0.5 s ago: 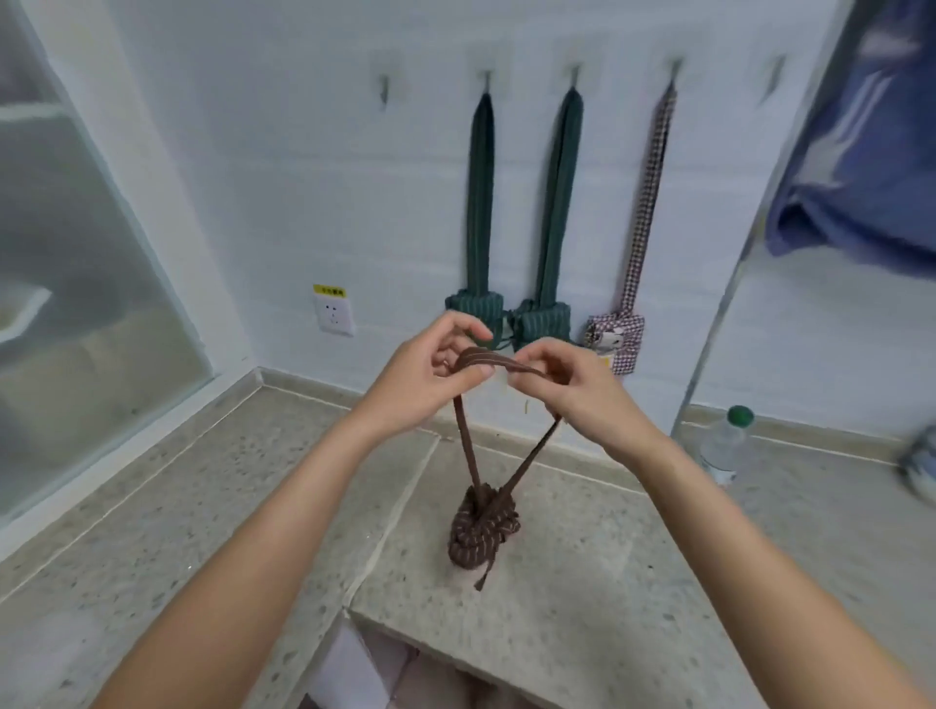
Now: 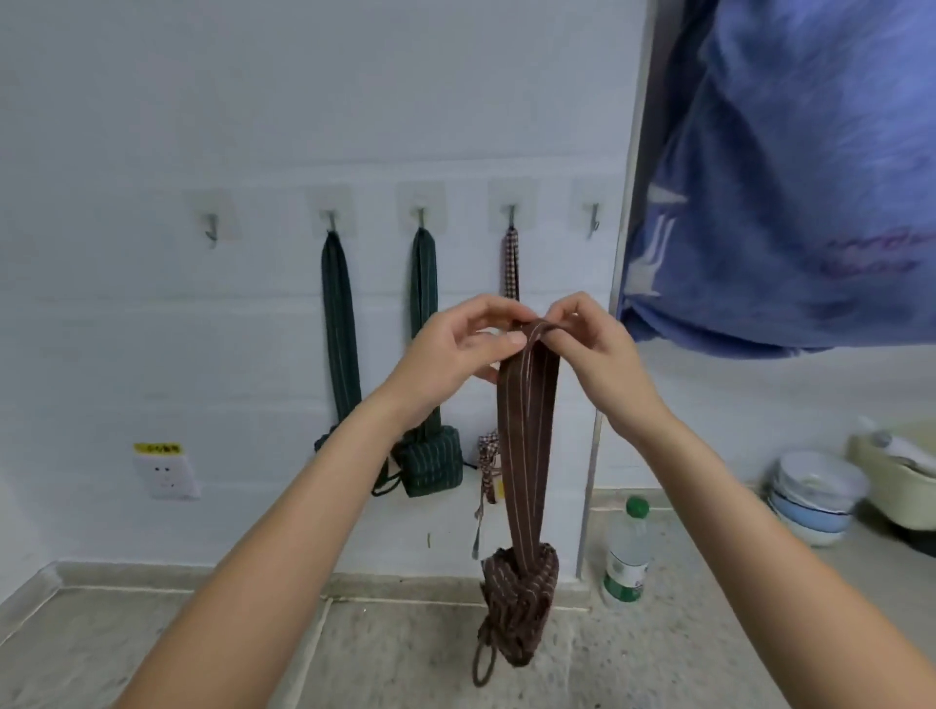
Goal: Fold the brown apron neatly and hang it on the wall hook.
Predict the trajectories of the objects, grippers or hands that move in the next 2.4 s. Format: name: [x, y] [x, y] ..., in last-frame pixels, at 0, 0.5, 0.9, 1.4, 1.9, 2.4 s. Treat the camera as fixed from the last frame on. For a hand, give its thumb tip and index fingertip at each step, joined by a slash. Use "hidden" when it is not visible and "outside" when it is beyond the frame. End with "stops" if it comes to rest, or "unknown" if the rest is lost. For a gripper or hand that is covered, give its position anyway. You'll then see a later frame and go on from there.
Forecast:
folded brown striped apron: [519, 599] [570, 428] [583, 440] [585, 450] [576, 463] [579, 463]
left hand: [520, 336]/[533, 318] [564, 215]/[578, 207] [579, 203]/[576, 203] [591, 317]/[574, 309] [564, 455]/[555, 432] [566, 449]/[561, 430]
right hand: [537, 330]/[544, 330] [599, 204]/[602, 210] [618, 206]/[620, 210] [614, 331]/[613, 325] [585, 455]/[597, 436] [586, 455]/[602, 439]

